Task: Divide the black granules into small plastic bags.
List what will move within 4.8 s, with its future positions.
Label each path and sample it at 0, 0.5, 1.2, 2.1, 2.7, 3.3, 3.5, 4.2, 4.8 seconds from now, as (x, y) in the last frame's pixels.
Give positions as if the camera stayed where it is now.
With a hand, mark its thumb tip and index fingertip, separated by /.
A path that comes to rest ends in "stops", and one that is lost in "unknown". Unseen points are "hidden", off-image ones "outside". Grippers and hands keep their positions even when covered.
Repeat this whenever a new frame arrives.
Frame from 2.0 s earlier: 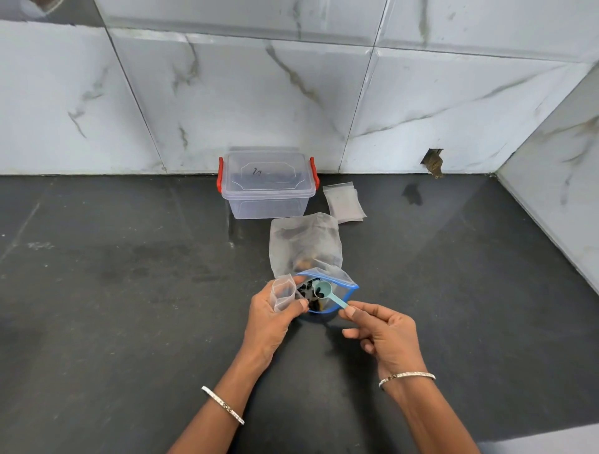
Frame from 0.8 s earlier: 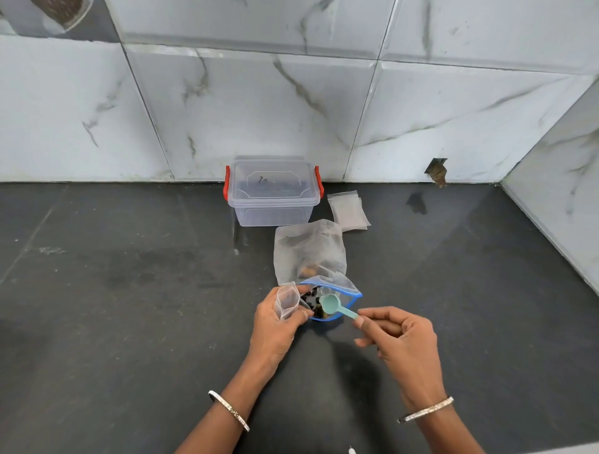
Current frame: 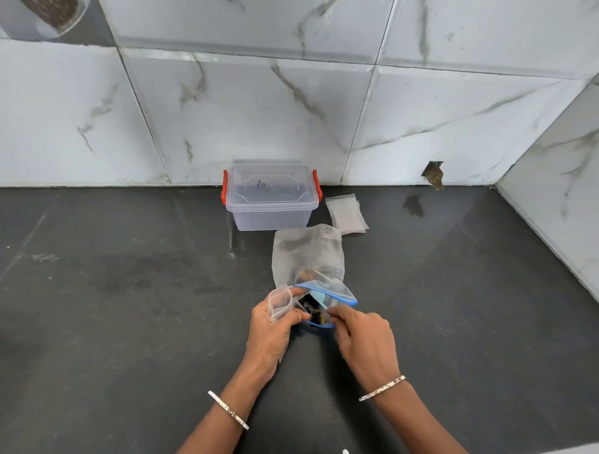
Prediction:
teal measuring scoop: (322, 301) (327, 300) (322, 308) (335, 303) (301, 310) (361, 287) (360, 282) (329, 327) (318, 296)
small clear zip bag: (280, 305) (278, 304) (283, 296) (288, 303) (290, 306) (281, 320) (260, 318) (269, 311) (282, 316)
left hand: (308, 317)/(308, 290) (305, 317)/(309, 290) (307, 312)/(312, 285) (308, 314)/(307, 286) (315, 314)/(307, 295) (294, 303)/(307, 289) (261, 290)/(292, 288) (276, 283)/(281, 288) (282, 286)/(296, 291)
right hand: (334, 319)/(330, 315) (333, 317)/(331, 313) (334, 317)/(335, 313) (358, 320)/(355, 315) (330, 331)/(316, 327) (387, 308)/(383, 300) (389, 307)/(381, 293) (325, 271)/(306, 273) (291, 281)/(293, 292)

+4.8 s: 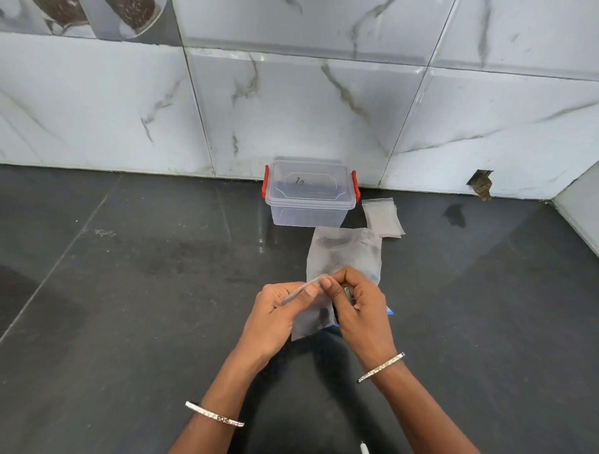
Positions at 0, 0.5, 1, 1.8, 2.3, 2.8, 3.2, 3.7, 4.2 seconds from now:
teal measuring scoop: (350, 294) hidden hidden hidden hidden hidden hidden (445, 288) (425, 300)
small clear zip bag: (312, 309) (300, 305) (272, 300) (260, 293) stops
small clear zip bag: (383, 217) (383, 217) (383, 217) (383, 217) (380, 216) (388, 217) (398, 206) (379, 269) (369, 292)
left hand: (316, 279)/(328, 286) (290, 288)/(296, 291) (264, 289)/(253, 294) (329, 236)/(327, 239) (357, 222)/(357, 223) (359, 224)/(359, 223) (357, 206)/(363, 200) (358, 231)/(365, 236) (358, 271)/(360, 270)
right hand: (324, 276)/(325, 287) (315, 275)/(321, 290) (283, 268)/(291, 281) (406, 214)/(404, 224) (390, 223)/(400, 231) (406, 226)/(404, 232) (419, 217)/(415, 224) (405, 274)/(405, 281) (384, 272)/(393, 296)

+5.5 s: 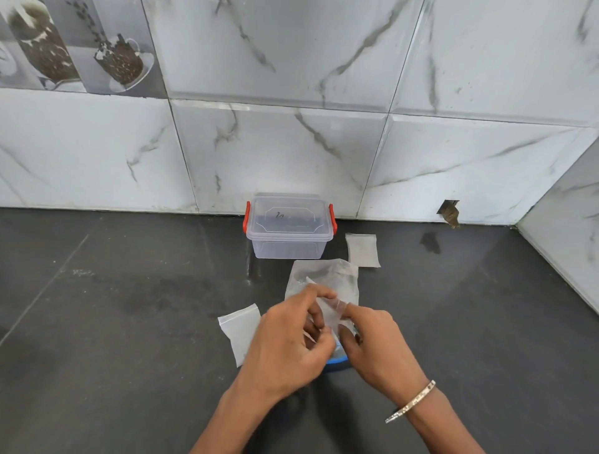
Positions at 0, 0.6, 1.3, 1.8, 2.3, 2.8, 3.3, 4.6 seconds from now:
teal measuring scoop: hidden hidden (361, 330) (332, 357) (352, 351) (337, 343) (325, 359) (313, 354)
small clear zip bag: (328, 314) (311, 359) (315, 333) (296, 337) (297, 363) (296, 349) (286, 340) (299, 350)
left hand: (330, 328)/(340, 295) (327, 406)/(327, 378) (349, 343)/(345, 343) (319, 342)/(316, 352) (311, 364)/(306, 354) (312, 354)/(313, 332) (310, 336)/(309, 319) (324, 353)/(313, 335)
right hand: (339, 324)/(327, 305) (346, 383)/(331, 379) (376, 305)/(359, 266) (351, 377)/(345, 368) (366, 362)/(365, 359) (348, 366)/(349, 366) (336, 378)/(339, 377) (331, 366)/(335, 366)

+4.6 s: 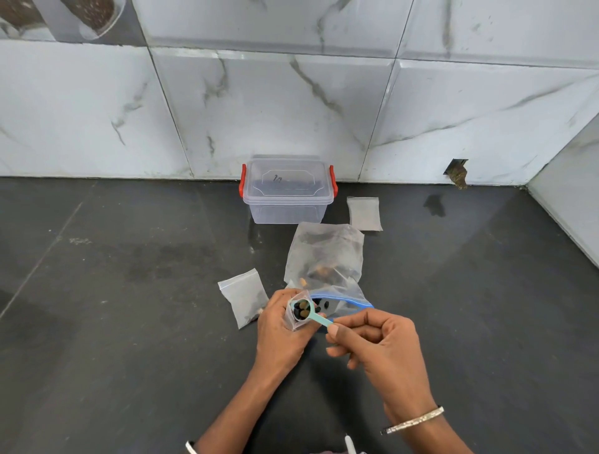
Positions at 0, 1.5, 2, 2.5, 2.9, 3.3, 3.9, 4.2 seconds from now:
teal measuring scoop: (313, 315) (331, 297) (335, 298) (341, 305) (323, 314) (329, 306) (345, 308) (332, 303)
small clear zip bag: (299, 312) (293, 305) (290, 307) (289, 307) (285, 308) (292, 305) (296, 306) (301, 309)
left hand: (324, 314)/(313, 298) (316, 312)/(311, 281) (312, 315)/(310, 288) (314, 313)/(309, 284) (312, 315)/(308, 287) (320, 313)/(318, 284) stops
right hand: (331, 326)/(334, 327) (343, 317)/(342, 317) (343, 313)/(344, 310) (349, 319)/(351, 315) (329, 330)/(329, 329) (343, 320)/(343, 319) (366, 325)/(363, 322) (356, 320)/(353, 318)

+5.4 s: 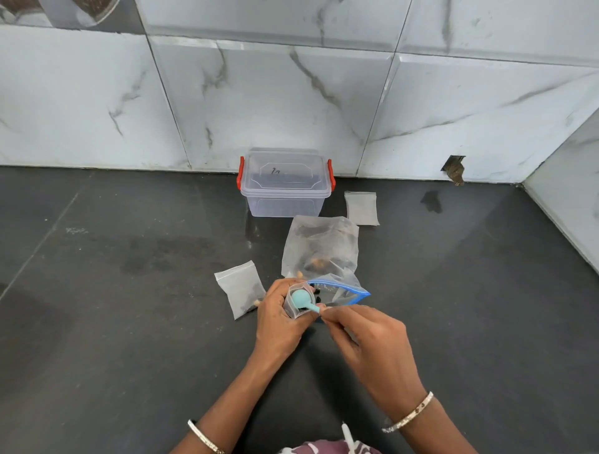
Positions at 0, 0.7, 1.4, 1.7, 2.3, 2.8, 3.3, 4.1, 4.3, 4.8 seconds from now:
teal measuring scoop: (309, 304) (344, 293) (318, 270) (318, 282) (335, 293) (329, 308) (341, 303) (316, 291) (335, 276) (363, 342)
small clear zip bag: (299, 301) (296, 299) (293, 299) (291, 298) (290, 300) (287, 301) (292, 299) (297, 304) (289, 308) (297, 320)
left hand: (324, 306)/(310, 287) (319, 300)/(310, 280) (315, 302)/(311, 272) (314, 301)/(309, 271) (314, 302)/(308, 272) (315, 306)/(309, 277) (319, 303)/(313, 284) (324, 302)/(315, 286) (309, 295)/(311, 282) (293, 284)/(322, 282)
right hand: (329, 320)/(323, 317) (367, 306)/(366, 303) (330, 292)/(326, 287) (333, 314)/(329, 305) (346, 304)/(345, 300) (346, 319)/(345, 319) (361, 315)/(359, 315) (341, 308)/(343, 299) (369, 288)/(366, 281) (354, 273)/(344, 292)

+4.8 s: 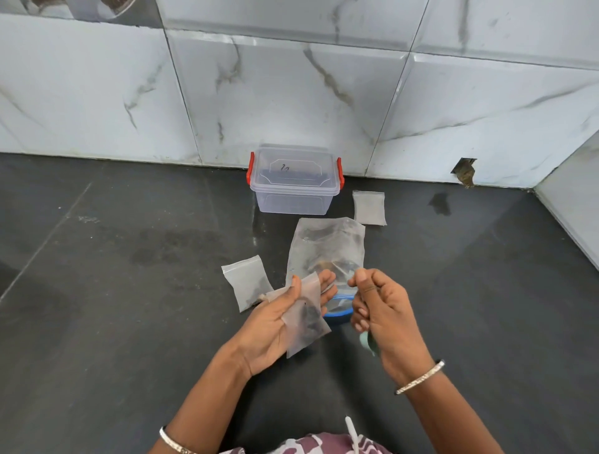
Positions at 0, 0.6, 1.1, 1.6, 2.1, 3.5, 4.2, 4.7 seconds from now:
teal measuring scoop: (368, 339) (355, 303) (346, 297) (292, 260) hidden hidden (417, 265) (424, 280)
small clear zip bag: (301, 315) (308, 316) (303, 302) (263, 291) (254, 283) (243, 273) stops
small clear zip bag: (370, 208) (370, 208) (370, 208) (370, 208) (370, 208) (377, 204) (351, 246) (339, 266)
left hand: (300, 279)/(328, 278) (311, 286)/(332, 295) (299, 288)/(299, 287) (236, 273)/(248, 277) (232, 261)/(227, 259) (375, 215)/(365, 207) (339, 215)/(350, 218) (339, 258)/(341, 253)
right hand: (361, 270)/(350, 288) (324, 290)/(324, 300) (319, 283)/(326, 295) (267, 259)/(278, 267) (260, 249)/(264, 250) (385, 215)/(390, 217) (370, 262)/(373, 260) (377, 264)/(386, 262)

